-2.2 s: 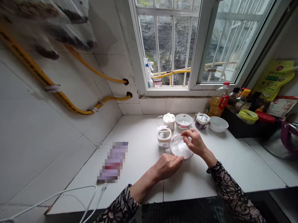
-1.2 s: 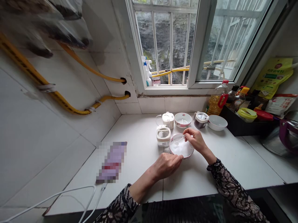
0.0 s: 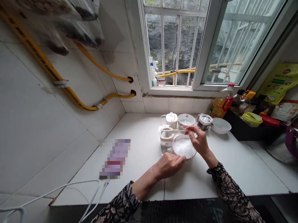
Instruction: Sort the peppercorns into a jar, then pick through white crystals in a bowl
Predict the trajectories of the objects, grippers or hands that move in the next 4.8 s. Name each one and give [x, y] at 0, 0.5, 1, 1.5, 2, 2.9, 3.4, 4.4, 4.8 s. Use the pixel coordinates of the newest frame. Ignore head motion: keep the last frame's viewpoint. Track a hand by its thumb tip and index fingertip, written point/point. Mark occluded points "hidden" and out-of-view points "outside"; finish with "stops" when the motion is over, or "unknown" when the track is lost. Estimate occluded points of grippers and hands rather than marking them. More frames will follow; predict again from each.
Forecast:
small translucent plastic spoon: [177, 131] [182, 138] [184, 138] [178, 132] [177, 131] [184, 139] [185, 139] [173, 135] [185, 137]
right hand: [187, 131]/[184, 131] [187, 136]/[184, 137] [192, 132]/[190, 133] [188, 129]/[187, 130] [187, 131]/[184, 131] [191, 134]/[188, 135] [191, 134]/[188, 135] [182, 134]/[178, 135] [190, 133]/[187, 134]

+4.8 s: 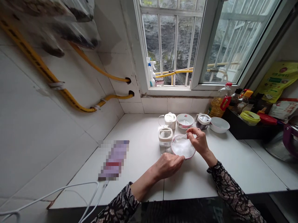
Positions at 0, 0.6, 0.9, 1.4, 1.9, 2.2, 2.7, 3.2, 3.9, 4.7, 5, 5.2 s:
small translucent plastic spoon: [184, 137] [181, 139] [185, 138] [182, 139] [184, 139] [184, 138] [186, 137] [185, 139] [173, 132] [181, 139] [184, 138] [184, 137]
right hand: [189, 133]/[186, 134] [185, 135]/[182, 136] [189, 133]/[186, 134] [187, 134]/[185, 135] [189, 133]/[187, 135] [189, 133]/[186, 134] [192, 132]/[190, 133] [190, 133]/[188, 134] [179, 132]/[177, 132] [186, 135]/[183, 137] [189, 133]/[187, 133] [190, 132]/[188, 133]

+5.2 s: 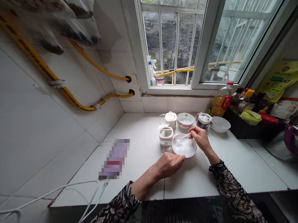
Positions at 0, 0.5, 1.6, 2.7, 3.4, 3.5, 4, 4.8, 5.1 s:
small translucent plastic spoon: [185, 136] [183, 137] [186, 136] [183, 138] [176, 130] [174, 130] [186, 137] stops
right hand: [190, 132]/[188, 132] [189, 132]/[187, 133] [191, 132]/[188, 132] [189, 133]/[187, 134] [185, 128]/[184, 129] [181, 131]/[179, 132] [192, 132]/[188, 134] [189, 134]/[187, 136] [191, 133]/[189, 133]

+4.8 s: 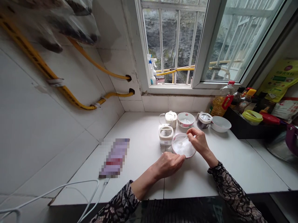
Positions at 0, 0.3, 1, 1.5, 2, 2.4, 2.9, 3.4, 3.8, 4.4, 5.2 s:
small translucent plastic spoon: [185, 139] [185, 138] [178, 130] [171, 133] [183, 138] [183, 138] [185, 134] [170, 135] [185, 139] [187, 140] [184, 140]
right hand: [190, 134]/[187, 136] [191, 133]/[189, 133] [187, 128]/[186, 128] [180, 133]/[175, 134] [187, 135]/[185, 137] [190, 134]/[187, 135] [191, 131]/[189, 131] [179, 135]/[173, 135] [190, 134]/[186, 136] [193, 133]/[189, 136] [189, 135]/[186, 137]

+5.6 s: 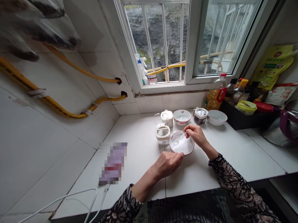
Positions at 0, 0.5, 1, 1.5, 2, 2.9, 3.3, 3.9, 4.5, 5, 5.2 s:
small translucent plastic spoon: [181, 138] [178, 129] [169, 129] [178, 138] [180, 136] [179, 136] [180, 136] [173, 127] [179, 131] [177, 137] [179, 136]
right hand: [186, 131]/[184, 132] [185, 125]/[183, 126] [178, 130]/[172, 130] [182, 134]/[179, 137] [186, 131]/[182, 132] [184, 132]/[180, 134] [186, 130]/[183, 132] [181, 125]/[179, 125] [185, 128]/[181, 129] [182, 133]/[179, 136] [184, 131]/[182, 133]

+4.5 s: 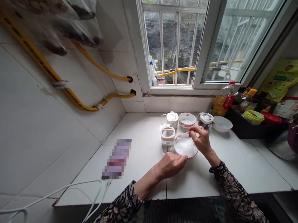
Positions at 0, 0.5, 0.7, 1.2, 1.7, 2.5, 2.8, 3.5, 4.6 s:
small translucent plastic spoon: [184, 134] [182, 140] [184, 138] [185, 137] [177, 129] [185, 137] [181, 139] [183, 138] [172, 134]
right hand: [190, 131]/[186, 132] [187, 136]/[184, 139] [190, 135]/[186, 136] [192, 132]/[190, 133] [186, 128]/[184, 128] [189, 133]/[186, 136] [186, 135]/[183, 138] [189, 134]/[186, 136] [181, 135]/[176, 136]

